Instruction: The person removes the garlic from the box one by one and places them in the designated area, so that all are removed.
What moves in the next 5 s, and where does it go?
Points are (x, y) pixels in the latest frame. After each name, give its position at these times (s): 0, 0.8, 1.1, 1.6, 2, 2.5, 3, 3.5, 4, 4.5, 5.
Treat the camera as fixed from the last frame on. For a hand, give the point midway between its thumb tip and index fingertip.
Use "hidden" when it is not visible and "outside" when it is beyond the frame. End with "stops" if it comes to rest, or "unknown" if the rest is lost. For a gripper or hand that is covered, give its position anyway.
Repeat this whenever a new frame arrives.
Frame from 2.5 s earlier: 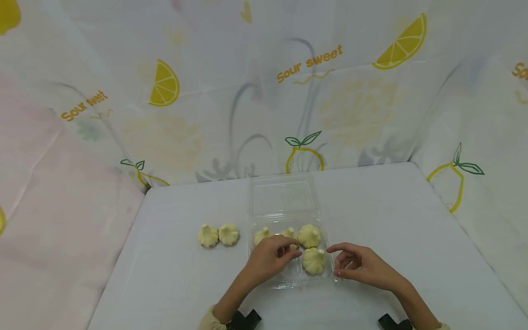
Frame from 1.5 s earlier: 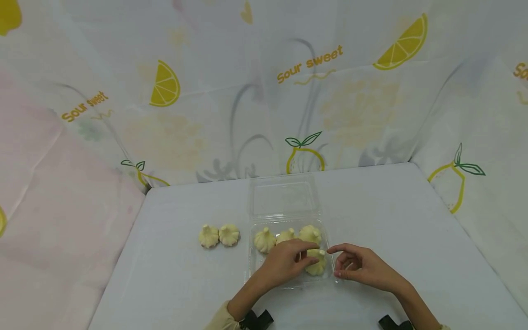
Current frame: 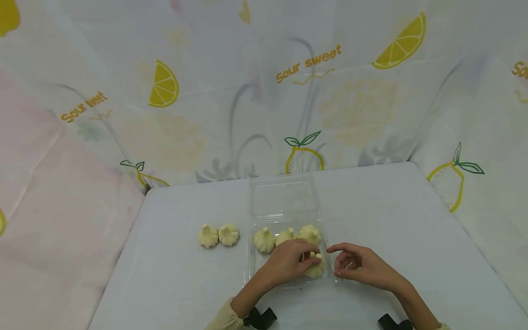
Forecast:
white garlic bulb: (314, 266) (304, 263) (299, 260) (289, 257) (279, 252) (265, 244) (249, 239) (231, 235) (217, 233) (205, 234) (193, 233)
left hand: (314, 260) (302, 256) (296, 255) (286, 253) (274, 247) (258, 240) (240, 235) (222, 230) (206, 228) (191, 227) (179, 227)

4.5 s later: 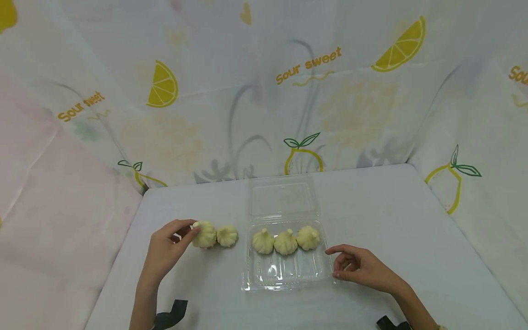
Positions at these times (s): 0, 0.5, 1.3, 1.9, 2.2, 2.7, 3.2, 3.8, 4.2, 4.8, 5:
white garlic bulb: (204, 235) (192, 234) (185, 234) stops
left hand: (189, 228) (177, 228) (170, 229) (171, 229) (171, 229) (171, 231) (173, 231) (175, 232) (181, 232) (196, 233) (201, 232)

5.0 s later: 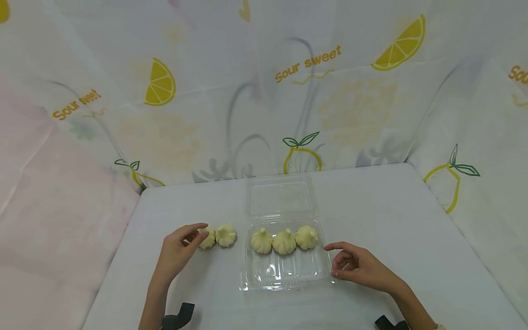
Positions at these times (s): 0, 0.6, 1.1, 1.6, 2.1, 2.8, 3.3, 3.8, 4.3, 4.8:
left hand: (200, 232) (215, 233) (226, 233) (234, 232) (242, 232) (251, 232) (256, 234) stops

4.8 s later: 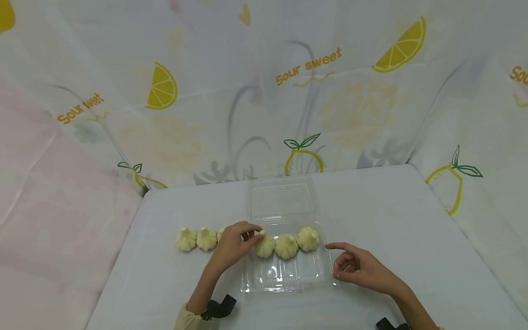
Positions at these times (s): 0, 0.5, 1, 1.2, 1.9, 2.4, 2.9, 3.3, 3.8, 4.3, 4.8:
white garlic bulb: (263, 246) (260, 245) (252, 242) (247, 242) (233, 245) (228, 249) (225, 257) (224, 259) (225, 258) (224, 258) (221, 261)
left hand: (257, 236) (252, 236) (240, 235) (235, 236) (220, 239) (214, 244) (213, 250) stops

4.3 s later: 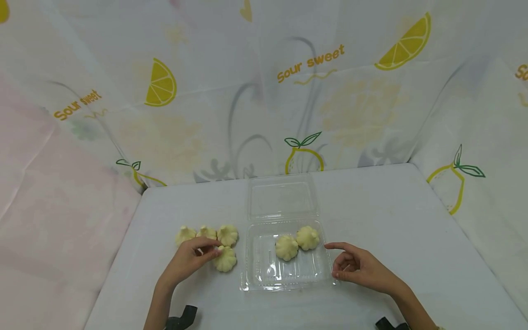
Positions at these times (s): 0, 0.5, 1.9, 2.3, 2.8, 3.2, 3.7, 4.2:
left hand: (212, 251) (212, 249) (234, 246) (241, 246) (254, 246) (261, 244) (268, 244) (272, 245)

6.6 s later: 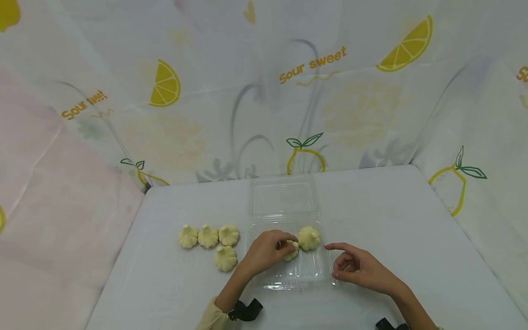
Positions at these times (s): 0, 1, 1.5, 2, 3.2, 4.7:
white garlic bulb: (289, 248) (284, 254) (271, 242) (260, 237) (229, 235) (202, 246)
left hand: (291, 248) (284, 247) (268, 236) (254, 231) (219, 230) (191, 240)

